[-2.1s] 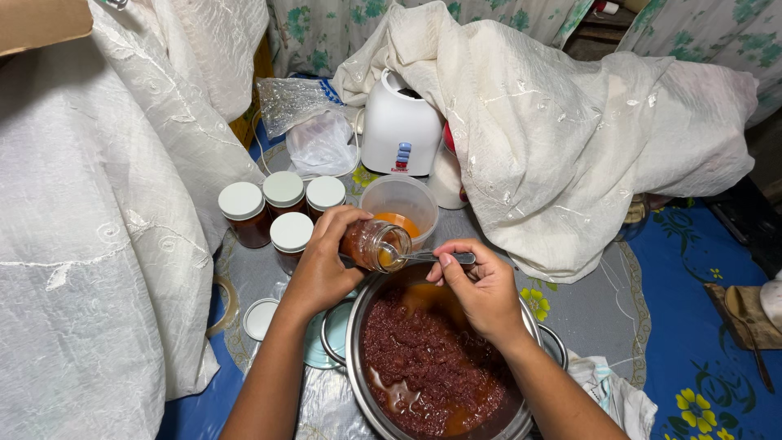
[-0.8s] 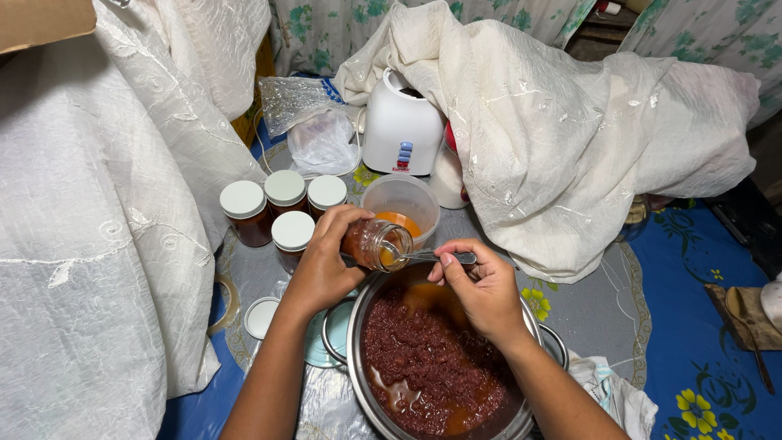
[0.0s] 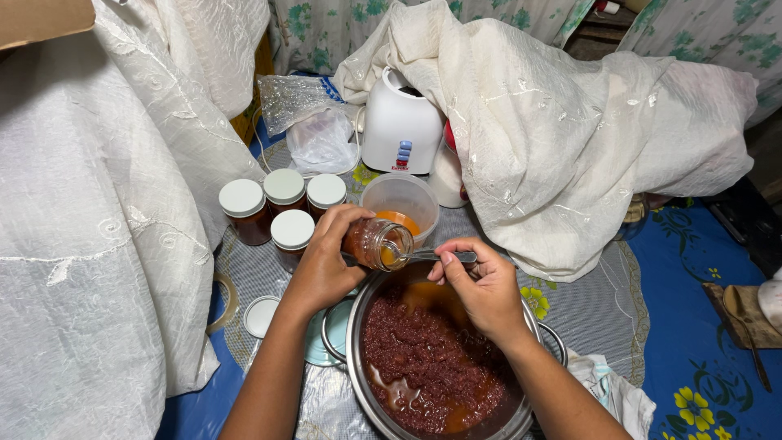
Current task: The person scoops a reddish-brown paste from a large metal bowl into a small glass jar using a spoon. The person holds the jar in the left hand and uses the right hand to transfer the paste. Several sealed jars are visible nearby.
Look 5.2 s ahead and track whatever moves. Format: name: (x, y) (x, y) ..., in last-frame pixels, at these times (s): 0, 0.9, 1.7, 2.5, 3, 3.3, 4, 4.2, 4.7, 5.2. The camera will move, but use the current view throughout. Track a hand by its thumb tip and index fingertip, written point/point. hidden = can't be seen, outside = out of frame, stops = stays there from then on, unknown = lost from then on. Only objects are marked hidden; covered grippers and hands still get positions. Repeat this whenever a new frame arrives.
open glass jar of paste: (376, 243) (376, 243) (376, 244) (377, 244) (378, 242) (377, 236) (365, 224) stops
metal spoon: (423, 257) (422, 256) (422, 256) (423, 256) (426, 254) (432, 244) (443, 201) (449, 197) (443, 204) (445, 211)
left hand: (369, 270)/(371, 216) (368, 270)/(370, 215) (369, 271)/(371, 216) (365, 271)/(371, 216) (372, 272)/(370, 217) (374, 273)/(369, 212) (383, 256)/(355, 203) stops
right hand: (445, 258)/(437, 254) (445, 258)/(437, 253) (445, 259)/(436, 252) (445, 258)/(436, 253) (447, 254)/(439, 249) (455, 240)/(447, 237) (476, 198)/(467, 196) (478, 197)/(471, 194) (461, 211)/(454, 203) (459, 226)/(449, 209)

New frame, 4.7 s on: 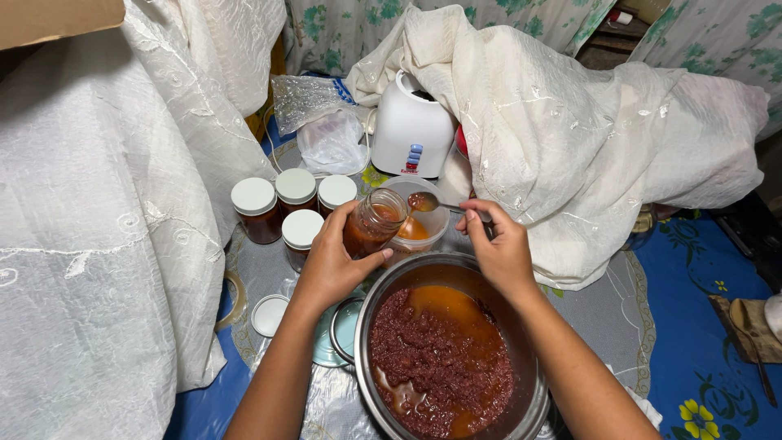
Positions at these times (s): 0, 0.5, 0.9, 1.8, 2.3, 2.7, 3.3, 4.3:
open glass jar of paste: (373, 224) (372, 223) (371, 222) (367, 220) (377, 237) (382, 243) stops
metal spoon: (451, 208) (452, 214) (451, 213) (446, 215) (476, 199) (439, 251) (439, 250) (435, 257)
left hand: (390, 254)/(360, 202) (389, 254)/(359, 201) (387, 253)/(361, 203) (388, 249)/(359, 199) (384, 268)/(370, 209) (385, 272)/(376, 216) (376, 276)/(380, 219) (377, 276)/(381, 222)
right hand: (468, 215)/(461, 208) (466, 230)/(456, 213) (473, 228)/(467, 220) (462, 233)/(462, 228) (514, 220)/(494, 220) (474, 259)/(462, 267) (464, 244)/(463, 261) (459, 252)/(457, 271)

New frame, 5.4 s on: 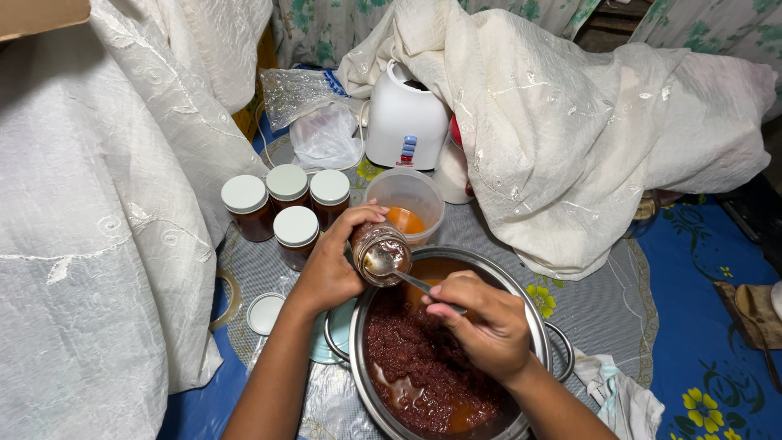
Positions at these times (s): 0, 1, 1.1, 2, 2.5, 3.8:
open glass jar of paste: (380, 251) (382, 248) (382, 247) (380, 246) (372, 237) (368, 236)
metal spoon: (413, 281) (409, 286) (409, 286) (409, 284) (405, 270) (401, 266)
left hand: (395, 275)/(382, 219) (388, 266)/(380, 216) (389, 266)/(380, 216) (386, 265)/(377, 214) (379, 256)/(365, 206) (381, 252)/(360, 205)
right hand: (431, 310)/(436, 292) (415, 320)/(424, 305) (413, 320)/(424, 305) (415, 313)/(425, 301) (416, 294)/(423, 282) (409, 287)/(413, 279)

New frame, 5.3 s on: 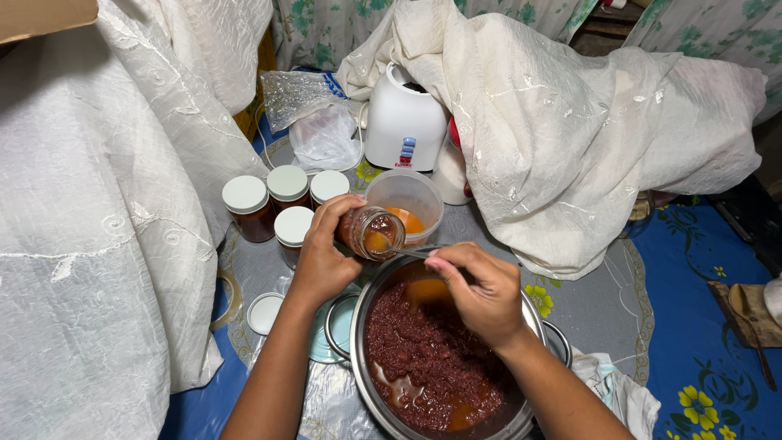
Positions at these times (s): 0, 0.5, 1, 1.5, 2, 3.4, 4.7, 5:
open glass jar of paste: (370, 231) (366, 220) (360, 213) (358, 213) (358, 214) (368, 244) (371, 241) (364, 234)
metal spoon: (415, 253) (424, 225) (447, 201) (442, 205) (442, 211) (467, 238) (397, 266) (390, 255)
left hand: (369, 254)/(361, 203) (382, 251)/(355, 195) (382, 243)/(348, 192) (381, 243)/(348, 192) (380, 244)/(349, 192) (392, 261)/(367, 208) (393, 262)/(368, 208) (386, 250)/(355, 204)
right hand: (434, 263)/(434, 259) (455, 238)/(454, 230) (462, 214)/(467, 204) (453, 221)/(454, 218) (457, 228)/(459, 223) (514, 238)/(512, 234) (406, 297)/(410, 283) (403, 285)/(405, 272)

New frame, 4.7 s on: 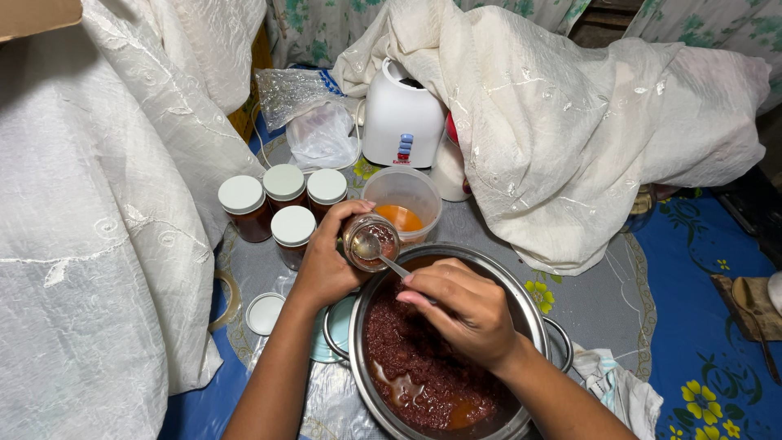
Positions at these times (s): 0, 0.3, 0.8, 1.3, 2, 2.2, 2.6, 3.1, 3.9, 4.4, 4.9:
open glass jar of paste: (369, 241) (362, 233) stops
metal spoon: (395, 266) (388, 256) (384, 251) stops
left hand: (392, 261)/(365, 208) (385, 250)/(353, 204) stops
right hand: (404, 298)/(409, 284) (401, 285)/(403, 272) (397, 275)/(399, 263) (392, 276)/(395, 266) (393, 274)/(395, 264) (394, 273)/(396, 263) stops

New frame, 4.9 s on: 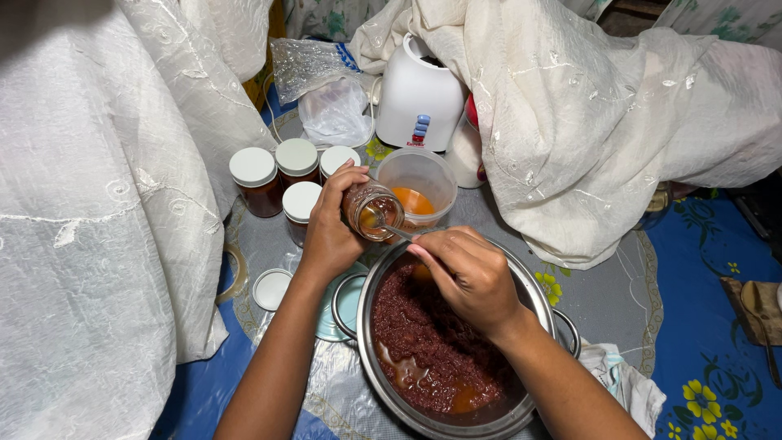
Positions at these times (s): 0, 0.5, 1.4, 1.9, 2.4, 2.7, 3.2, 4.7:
open glass jar of paste: (373, 211) (372, 211) (374, 210) (375, 205) (379, 196) (382, 193) (375, 189) (373, 189)
metal spoon: (398, 232) (398, 232) (401, 232) (413, 228) (433, 209) (456, 187) (460, 179) (460, 179)
right hand: (414, 250)/(417, 244) (413, 251)/(416, 242) (418, 248)/(421, 241) (435, 235)/(435, 228) (456, 220)/(459, 213) (483, 197)/(484, 190) (474, 197)/(474, 187) (476, 196)/(482, 192)

